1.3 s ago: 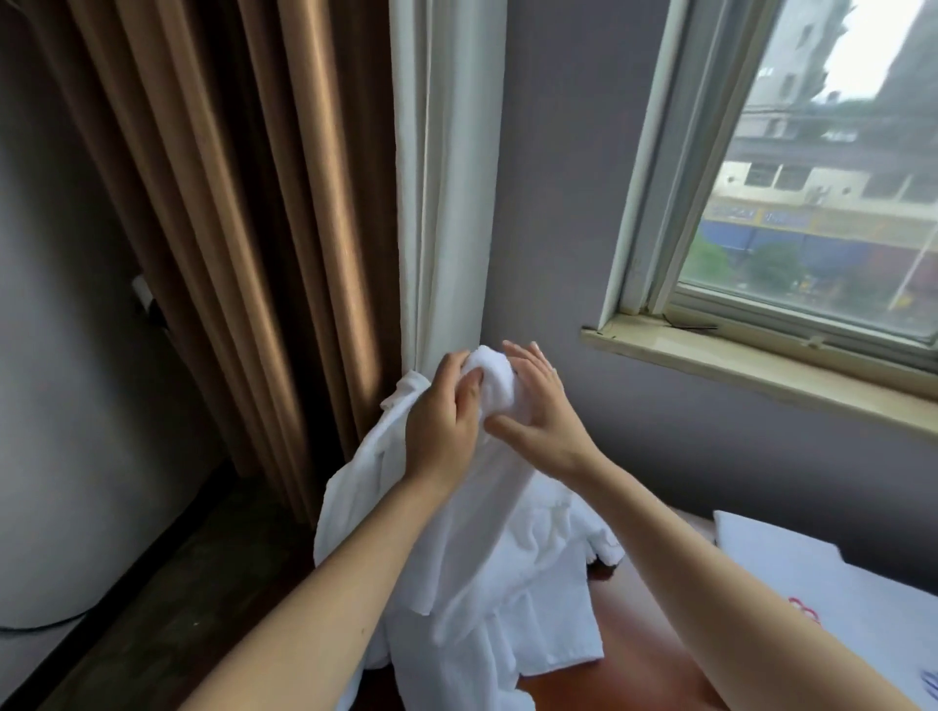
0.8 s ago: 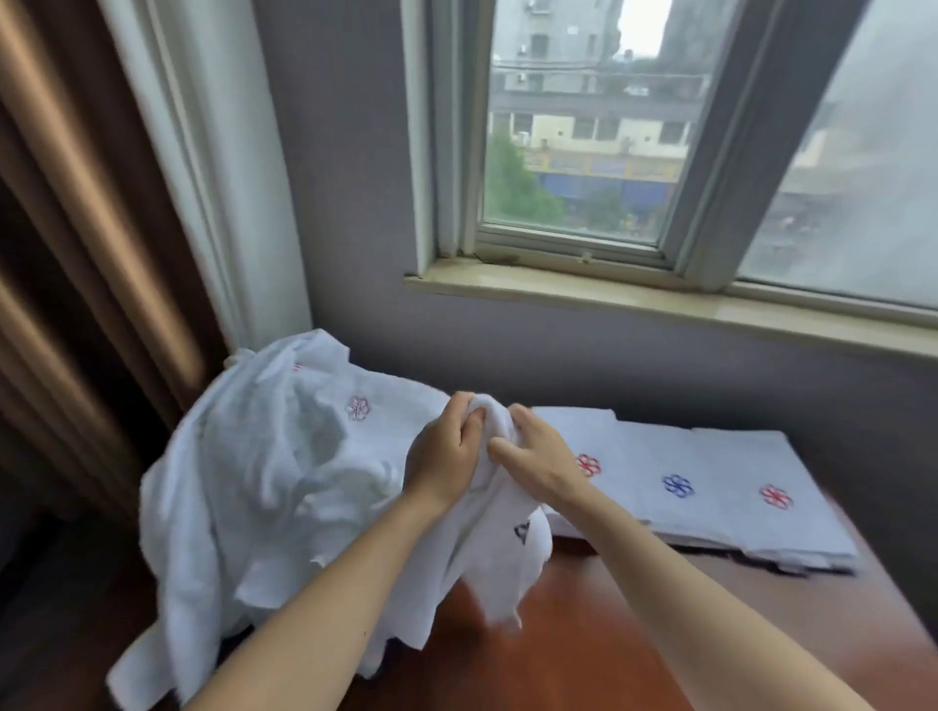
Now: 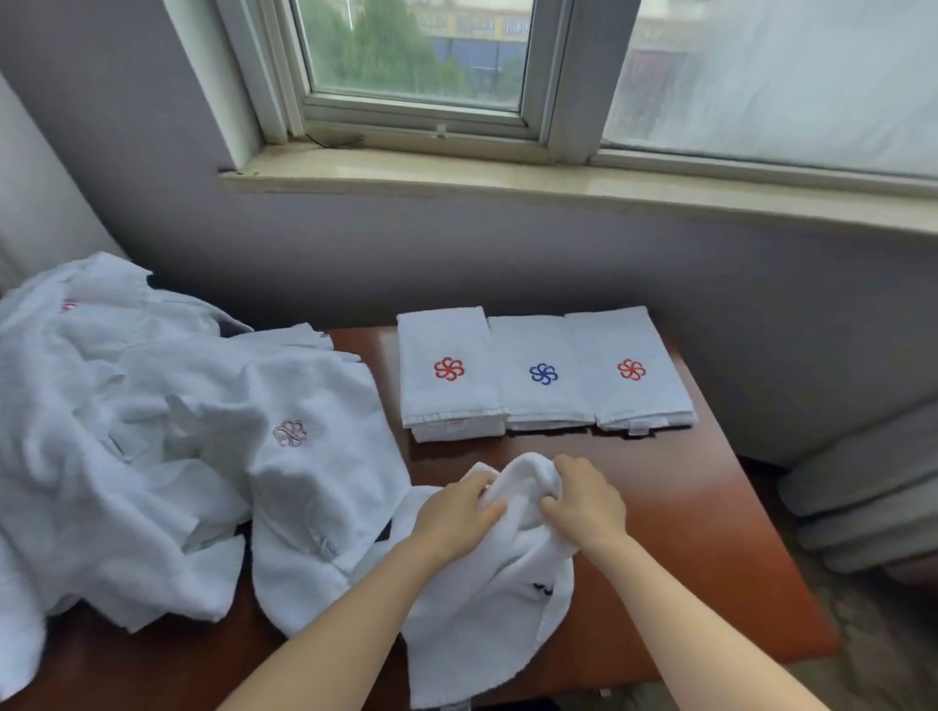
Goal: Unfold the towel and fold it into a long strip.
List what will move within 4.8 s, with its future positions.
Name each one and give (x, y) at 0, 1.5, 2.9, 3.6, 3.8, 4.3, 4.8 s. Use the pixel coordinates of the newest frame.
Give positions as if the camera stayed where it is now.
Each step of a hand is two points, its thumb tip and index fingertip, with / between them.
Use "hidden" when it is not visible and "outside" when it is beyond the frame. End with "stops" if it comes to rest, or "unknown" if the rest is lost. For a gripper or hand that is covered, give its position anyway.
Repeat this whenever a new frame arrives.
white towel with dark blue flower: (491, 572) (507, 583) (609, 553) (555, 555) (528, 559) (545, 554) (580, 602)
left hand: (503, 500)/(501, 484) (514, 518)/(503, 505) (600, 546)/(590, 509) (505, 526)/(501, 512) (466, 536)/(476, 516) (530, 546)/(523, 531) (504, 536)/(495, 528)
right hand: (551, 498)/(555, 481) (529, 516)/(524, 493) (694, 531)/(700, 501) (663, 521)/(636, 498) (646, 516)/(635, 485) (619, 540)/(609, 530) (611, 526)/(628, 552)

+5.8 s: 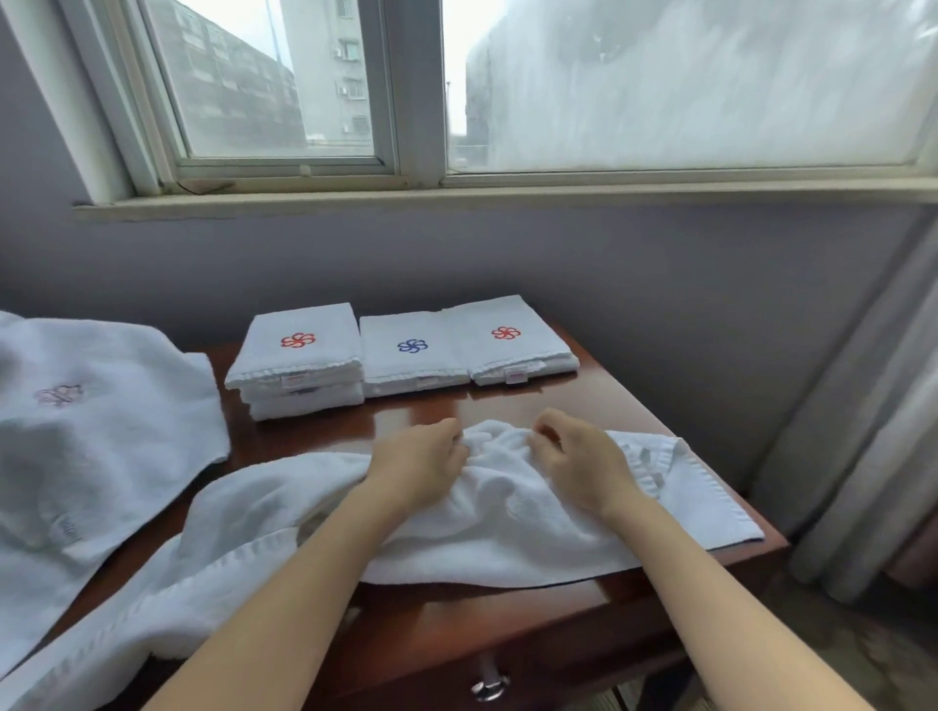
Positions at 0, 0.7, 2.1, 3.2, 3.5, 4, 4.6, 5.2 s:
white towel with dark blue flower: (462, 520) (493, 525) (442, 533) (435, 537) (420, 522) (351, 539) (393, 561) (393, 561)
left hand: (461, 436)/(452, 439) (349, 403)/(350, 411) (151, 533)/(128, 509) (186, 469)/(151, 498) (70, 433)/(48, 472) outside (75, 448)/(77, 426) (487, 476)/(491, 470)
right hand: (534, 434)/(542, 447) (360, 484)/(349, 444) (217, 514)/(217, 475) (173, 479)/(208, 486) (243, 397)/(288, 401) (61, 352)/(62, 335) (218, 439)/(182, 430) (531, 461)/(511, 448)

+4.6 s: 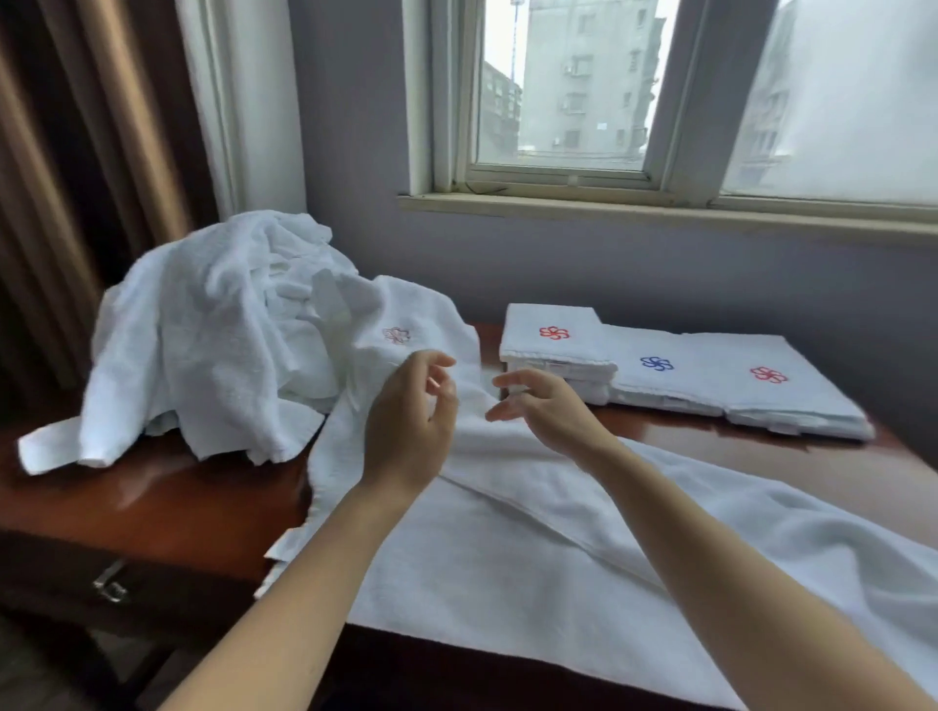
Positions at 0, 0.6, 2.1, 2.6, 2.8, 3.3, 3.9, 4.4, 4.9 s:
white towel with dark blue flower: (579, 557) (579, 557) (577, 511) (577, 514) (579, 512) (578, 512) (594, 511) (610, 513) (619, 533)
left hand: (445, 378)/(448, 363) (780, 523)/(784, 518) (845, 495)/(840, 469) (903, 567)/(881, 531) (907, 589)/(884, 565) (895, 550)/(880, 545) (876, 444)/(854, 445) (891, 446)/(873, 449) (857, 466)/(861, 461)
right hand: (518, 401)/(492, 386) (843, 526)/(812, 503) (881, 528)/(886, 490) (902, 543)/(893, 508) outside/(936, 529) outside outside outside outside/(928, 466)

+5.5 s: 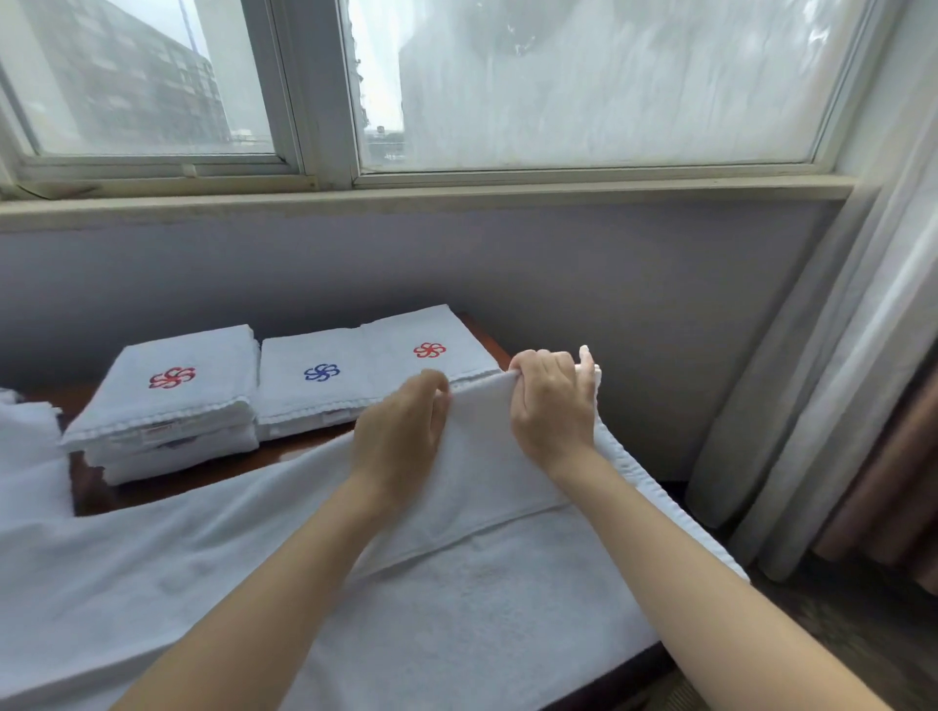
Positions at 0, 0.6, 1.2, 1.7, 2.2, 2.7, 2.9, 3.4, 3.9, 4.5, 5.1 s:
white towel with dark blue flower: (293, 572) (272, 610) (275, 651) (316, 676) (234, 706) (234, 686) (248, 672) (292, 659) (308, 640) (289, 679) outside
left hand: (439, 394)/(437, 394) (439, 462)/(447, 451) (518, 491)/(506, 450) (238, 536)/(261, 508) outside outside outside outside/(35, 560) (87, 604)/(95, 544) outside outside
right hand: (534, 376)/(518, 376) (455, 464)/(467, 425) (533, 483)/(532, 439) (279, 535)/(269, 494) outside outside outside (106, 605)/(127, 551) (115, 589)/(148, 521) outside outside

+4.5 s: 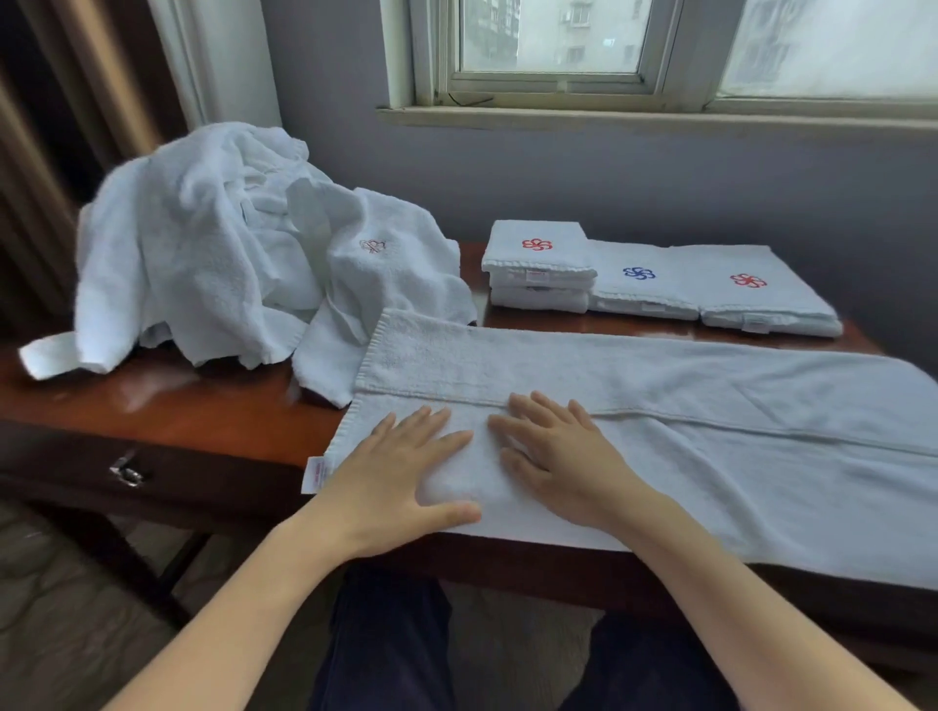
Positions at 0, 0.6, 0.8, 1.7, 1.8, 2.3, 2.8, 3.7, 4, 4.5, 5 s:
white towel with dark blue flower: (645, 440) (684, 464) (694, 429) (636, 388) (633, 389) (557, 401) (562, 406) (561, 408) (566, 409) stops
left hand: (477, 508)/(474, 423) (411, 467)/(417, 465) (413, 395)/(417, 404) (496, 348)/(504, 327) (490, 353)/(494, 327) (394, 369)/(406, 337) (535, 387)/(553, 366) (732, 448)/(714, 424) (727, 374)/(711, 379) (759, 413)/(781, 396) (812, 458)/(778, 380)
right hand: (505, 444)/(488, 412) (508, 525)/(488, 465) (555, 415)/(549, 413) (535, 335)/(531, 339) (532, 336)/(527, 340) (443, 345)/(441, 351) (595, 395)/(582, 382) (862, 467)/(814, 433) (937, 408)/(897, 384) (821, 400)/(811, 384) (824, 387)/(880, 386)

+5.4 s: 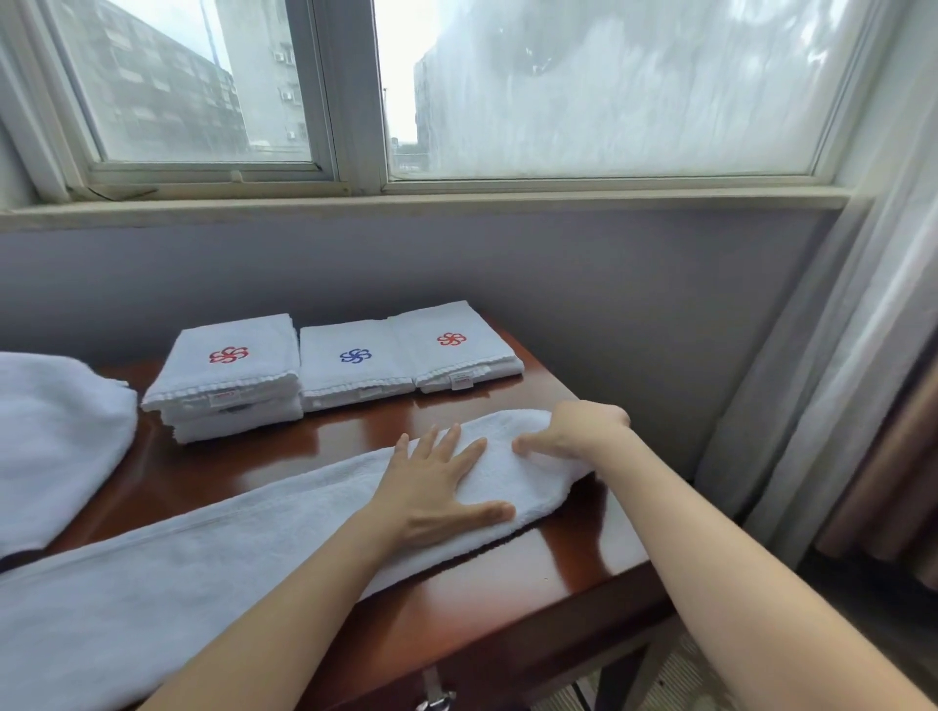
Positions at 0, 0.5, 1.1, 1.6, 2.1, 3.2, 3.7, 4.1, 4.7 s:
white towel with dark blue flower: (300, 535) (321, 534) (313, 537) (227, 570) (230, 567) (315, 527) (350, 513) (347, 520) (334, 522)
left hand: (509, 509)/(484, 435) (521, 504)/(503, 433) (543, 455)/(539, 421) (344, 395)/(382, 422) (383, 456)/(362, 412) (467, 464)/(454, 425) (302, 509)/(283, 467) (68, 593)/(66, 553) (39, 599)/(10, 613)
right hand: (514, 436)/(557, 433) (546, 407)/(601, 364) (540, 388)/(558, 312) (393, 448)/(395, 362) (459, 425)/(433, 404) (485, 438)/(491, 410) (368, 470)/(375, 433) (124, 566)/(119, 519) (99, 596)/(103, 545)

